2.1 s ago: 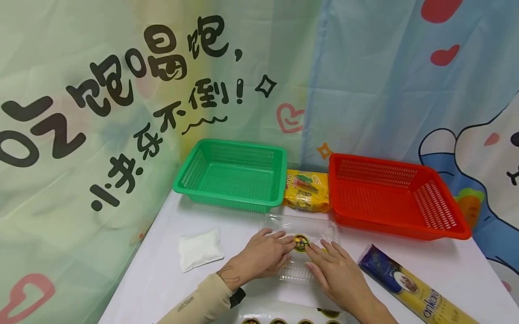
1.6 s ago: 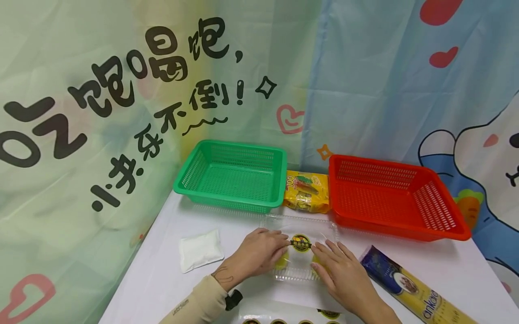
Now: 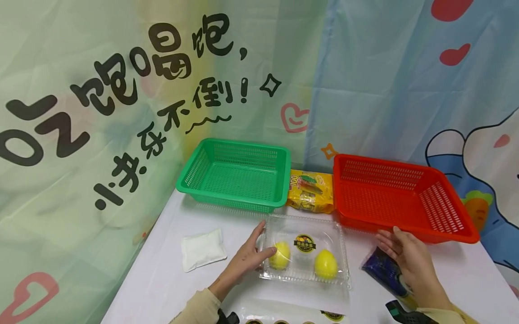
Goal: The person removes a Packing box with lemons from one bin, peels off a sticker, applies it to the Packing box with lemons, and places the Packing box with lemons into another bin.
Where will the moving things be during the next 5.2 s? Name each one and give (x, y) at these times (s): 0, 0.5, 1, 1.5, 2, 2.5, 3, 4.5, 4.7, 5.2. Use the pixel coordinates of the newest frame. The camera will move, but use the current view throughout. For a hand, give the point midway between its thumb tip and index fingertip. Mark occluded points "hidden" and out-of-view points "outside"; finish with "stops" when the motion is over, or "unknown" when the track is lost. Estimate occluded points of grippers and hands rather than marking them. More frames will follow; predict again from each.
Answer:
clear plastic box with two lemons: (304, 251) (305, 251) (304, 250) (307, 247) (316, 239) (329, 219) (340, 200) (376, 185) (381, 184) (389, 188)
left hand: (276, 231) (276, 231) (274, 231) (276, 228) (283, 218) (294, 199) (306, 182) (340, 168) (345, 168) (355, 170)

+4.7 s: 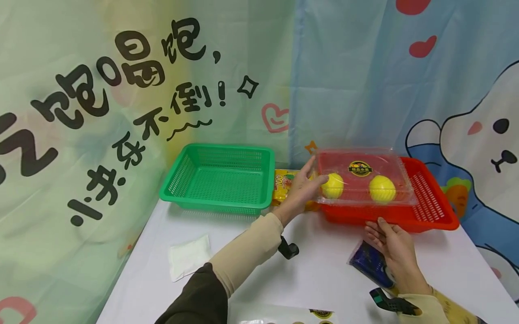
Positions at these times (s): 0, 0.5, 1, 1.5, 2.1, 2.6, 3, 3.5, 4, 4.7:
clear plastic box with two lemons: (361, 178) (369, 181) (375, 182) (378, 183) (379, 187) (379, 191) (375, 189) stops
left hand: (326, 164) (336, 165) (342, 168) (347, 170) (352, 173) (351, 177) (349, 179) (346, 181) (344, 182) (344, 174)

